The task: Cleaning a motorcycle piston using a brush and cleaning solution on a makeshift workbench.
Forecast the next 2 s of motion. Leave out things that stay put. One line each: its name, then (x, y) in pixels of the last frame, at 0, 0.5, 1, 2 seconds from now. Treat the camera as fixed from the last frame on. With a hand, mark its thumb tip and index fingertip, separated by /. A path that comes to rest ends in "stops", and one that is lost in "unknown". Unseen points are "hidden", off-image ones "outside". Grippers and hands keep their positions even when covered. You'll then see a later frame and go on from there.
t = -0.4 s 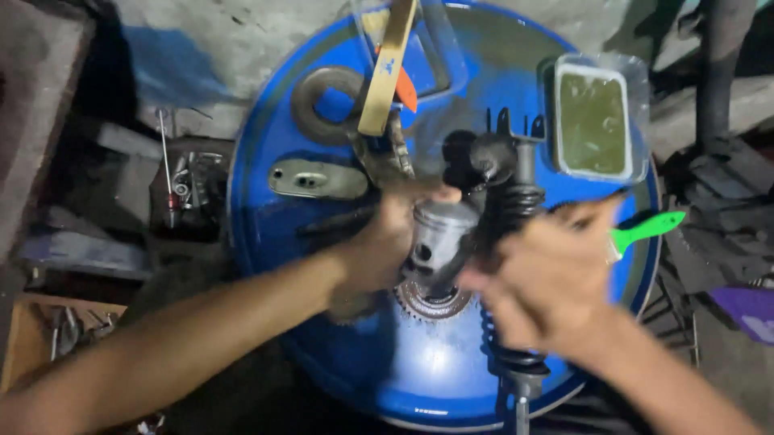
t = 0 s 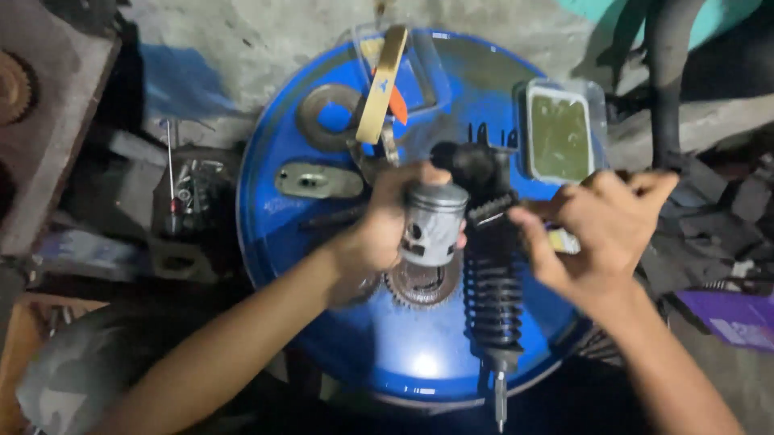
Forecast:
silver motorcycle piston: (433, 224) (421, 247) (410, 262) (424, 268)
small black scrub brush: (514, 213) (499, 253) (470, 254) (468, 279)
left hand: (438, 176)/(458, 204) (416, 235)/(424, 207) (401, 241)/(419, 228) (414, 251)/(432, 237)
right hand: (514, 209)/(553, 234) (499, 246)/(508, 255) (438, 278)/(471, 264) (428, 308)/(498, 317)

